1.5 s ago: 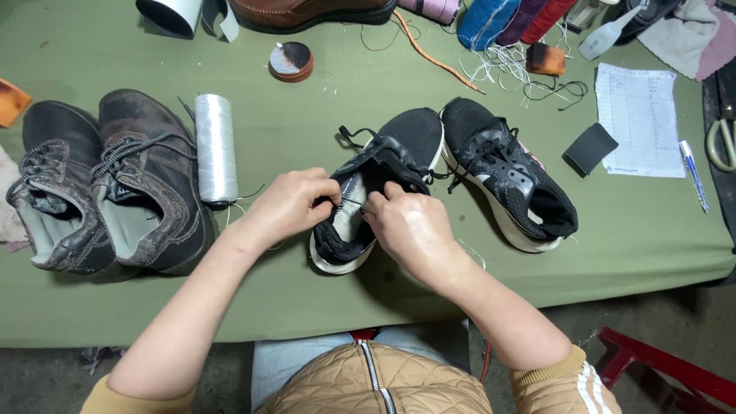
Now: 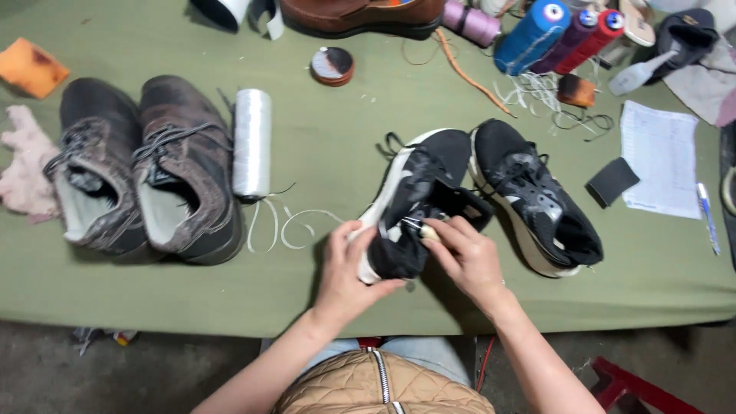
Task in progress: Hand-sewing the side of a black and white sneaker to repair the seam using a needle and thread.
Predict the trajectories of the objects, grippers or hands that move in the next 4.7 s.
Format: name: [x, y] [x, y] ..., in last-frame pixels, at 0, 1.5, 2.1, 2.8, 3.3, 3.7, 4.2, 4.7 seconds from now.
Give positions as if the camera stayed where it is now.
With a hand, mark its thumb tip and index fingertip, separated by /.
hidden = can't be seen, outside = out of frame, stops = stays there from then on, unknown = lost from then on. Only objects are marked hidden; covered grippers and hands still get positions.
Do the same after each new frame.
black sneaker with white sole: [416, 202] [435, 208] [428, 206] [431, 205] [430, 202] [425, 199] [431, 200] [425, 196]
sewing awl with pale handle: [427, 231] [445, 246] [446, 234] [448, 232] [443, 226] [444, 228] [447, 228] [436, 223]
left hand: [402, 284]/[375, 228] [403, 292]/[409, 247] [403, 284]/[401, 238] [406, 284]/[404, 237] [409, 281]/[402, 236] [406, 277]/[394, 217] [411, 282]/[416, 229] [414, 273]/[407, 226]
right hand: [426, 244]/[425, 223] [441, 250]/[444, 233] [444, 242]/[446, 226] [446, 236]/[447, 223] [444, 231]/[443, 219] [444, 238]/[442, 219] [444, 233]/[444, 218] [434, 228]/[433, 214]

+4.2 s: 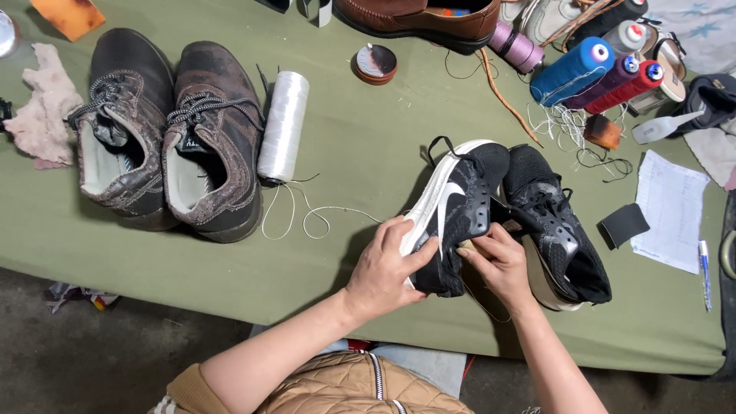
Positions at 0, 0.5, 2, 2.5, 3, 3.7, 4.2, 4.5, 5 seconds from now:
black sneaker with white sole: [455, 214] [450, 210] [426, 200] [439, 198] [442, 204] [438, 196] [427, 208] [430, 220] [429, 218]
sewing awl with pale handle: [465, 245] [455, 238] [430, 232] hidden hidden [447, 238] [439, 224] [446, 230] [458, 232]
left hand: [420, 292]/[439, 241] [426, 283]/[430, 236] [424, 273]/[396, 226] [440, 281]/[409, 224] [431, 266]/[407, 218] [425, 259]/[400, 219] [370, 221]/[361, 190] [393, 211]/[397, 201] [399, 211]/[391, 191]
right hand: [461, 249]/[463, 234] [452, 242]/[453, 228] [433, 240]/[433, 229] [448, 243]/[453, 236] [458, 251]/[460, 245] [447, 239]/[453, 234] [448, 230]/[443, 216] [454, 245]/[450, 223] [462, 245]/[463, 227]

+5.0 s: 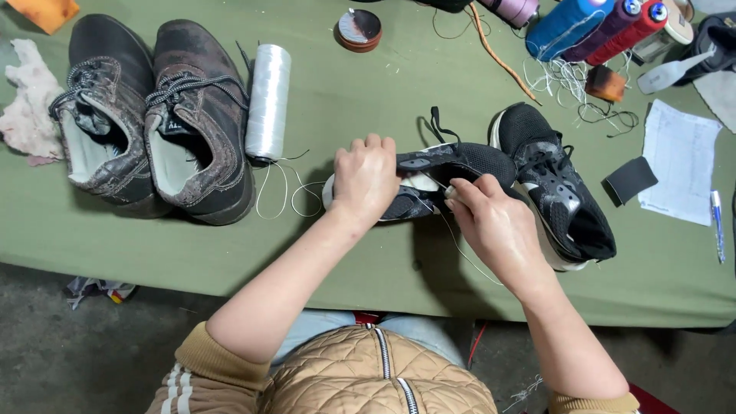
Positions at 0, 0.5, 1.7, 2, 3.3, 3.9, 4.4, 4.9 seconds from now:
black sneaker with white sole: [421, 182] [427, 167] [426, 172] [428, 171] [428, 197] [430, 194] [422, 183] [419, 174]
sewing awl with pale handle: [450, 192] [421, 185] [409, 181] [410, 182] hidden hidden hidden hidden
left hand: [392, 177]/[382, 158] [358, 166]/[360, 155] [368, 165]/[365, 153] [370, 166]/[364, 154] [398, 211]/[402, 204] [388, 212]/[397, 204] [394, 208]/[401, 204] [392, 214]/[400, 215]
right hand: [454, 204]/[455, 187] [427, 197]/[424, 177] [413, 194]/[414, 176] [414, 194]/[415, 175] [429, 237]/[438, 239] [431, 234]/[438, 237] [430, 217]/[431, 216] [429, 212]/[435, 211]

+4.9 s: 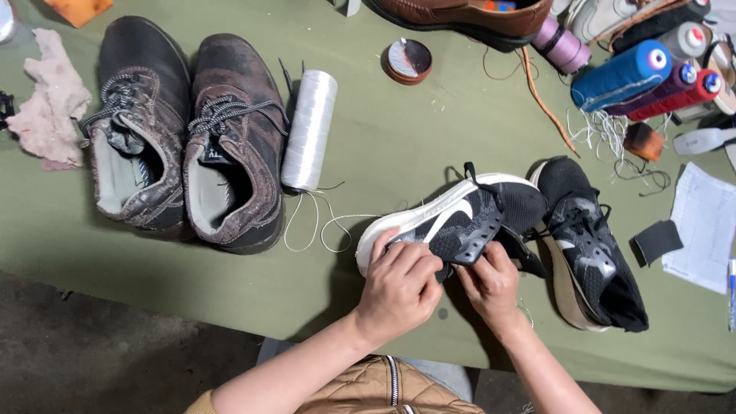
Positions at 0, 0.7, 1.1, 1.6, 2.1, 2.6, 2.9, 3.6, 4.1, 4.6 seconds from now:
black sneaker with white sole: [457, 223] [465, 234] [465, 234] [465, 231] [466, 222] [471, 255] [470, 255] [465, 233] [458, 227] [463, 225]
sewing awl with pale handle: hidden hidden hidden hidden [452, 255] [464, 262] [471, 266] [488, 277] [491, 265] [460, 243]
left hand: [431, 270]/[439, 272] [424, 290]/[420, 245] [423, 290]/[425, 246] [418, 284]/[427, 243] [415, 278]/[420, 234] [431, 304]/[440, 279] [440, 311]/[434, 278] [413, 215]/[410, 207] [405, 221]/[406, 208] [398, 209]/[408, 199]
right hand: [458, 258]/[464, 257] [467, 266]/[472, 261] [466, 270]/[469, 261] [463, 263]/[466, 263] [443, 257]/[443, 244] [464, 291]/[467, 288] [463, 298]/[461, 296] [487, 293]/[483, 262] [487, 277]/[492, 256] [469, 260]/[467, 251]

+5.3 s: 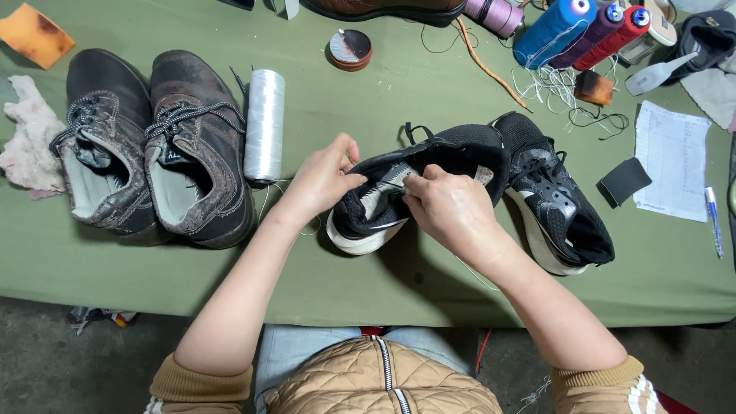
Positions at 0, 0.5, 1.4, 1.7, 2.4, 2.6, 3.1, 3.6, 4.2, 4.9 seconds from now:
black sneaker with white sole: [416, 186] [417, 190] [417, 187] [417, 188] [417, 185] [416, 184] [416, 184] [434, 198] [439, 203] [436, 195]
sewing awl with pale handle: [404, 190] [397, 197] [401, 198] [405, 199] [401, 196] [401, 197] [404, 199] [417, 219] hidden hidden
loose white thread: [274, 198] [276, 199] [274, 196] [275, 197] [275, 196] [274, 196] [274, 196] [300, 212] stops
left hand: [360, 184]/[355, 163] [350, 179]/[365, 191] [361, 184]/[357, 190] [364, 185]/[359, 191] [362, 185]/[356, 190] [362, 186]/[356, 190] [363, 186]/[358, 191] [382, 223]/[365, 192] [410, 258]/[405, 223] [402, 244]/[402, 215]
right hand: [413, 198]/[413, 193] [407, 209]/[404, 197] [411, 210]/[407, 196] [414, 212]/[411, 197] [412, 207]/[409, 196] [413, 209]/[409, 195] [415, 211]/[411, 197] [418, 230]/[422, 209] [436, 250]/[445, 244] [440, 224]/[445, 223]

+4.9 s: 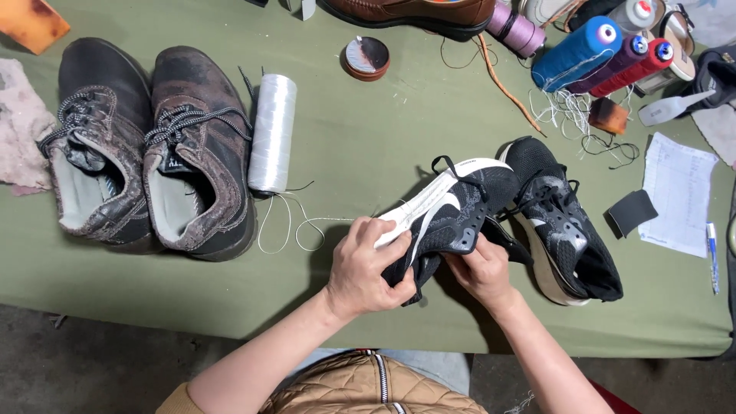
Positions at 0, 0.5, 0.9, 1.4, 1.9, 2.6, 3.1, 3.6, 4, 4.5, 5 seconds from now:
black sneaker with white sole: [444, 219] [441, 218] [438, 212] [449, 213] [458, 225] [451, 229] [456, 227] [455, 227] [457, 229] stops
left hand: [408, 270]/[409, 240] [409, 273]/[409, 238] [404, 259]/[400, 225] [417, 260]/[412, 234] [424, 276]/[409, 236] [399, 208]/[400, 214] [393, 206]/[394, 209] [403, 227]/[396, 231] [397, 231]/[391, 236] stops
right hand: [444, 246]/[450, 245] [433, 252]/[438, 246] [426, 241]/[433, 233] [430, 240]/[434, 244] [442, 258]/[444, 267] [444, 253]/[438, 254] [445, 252]/[440, 259] [436, 249]/[434, 253] [436, 248]/[430, 253] [436, 250]/[433, 252] [440, 250]/[429, 246]

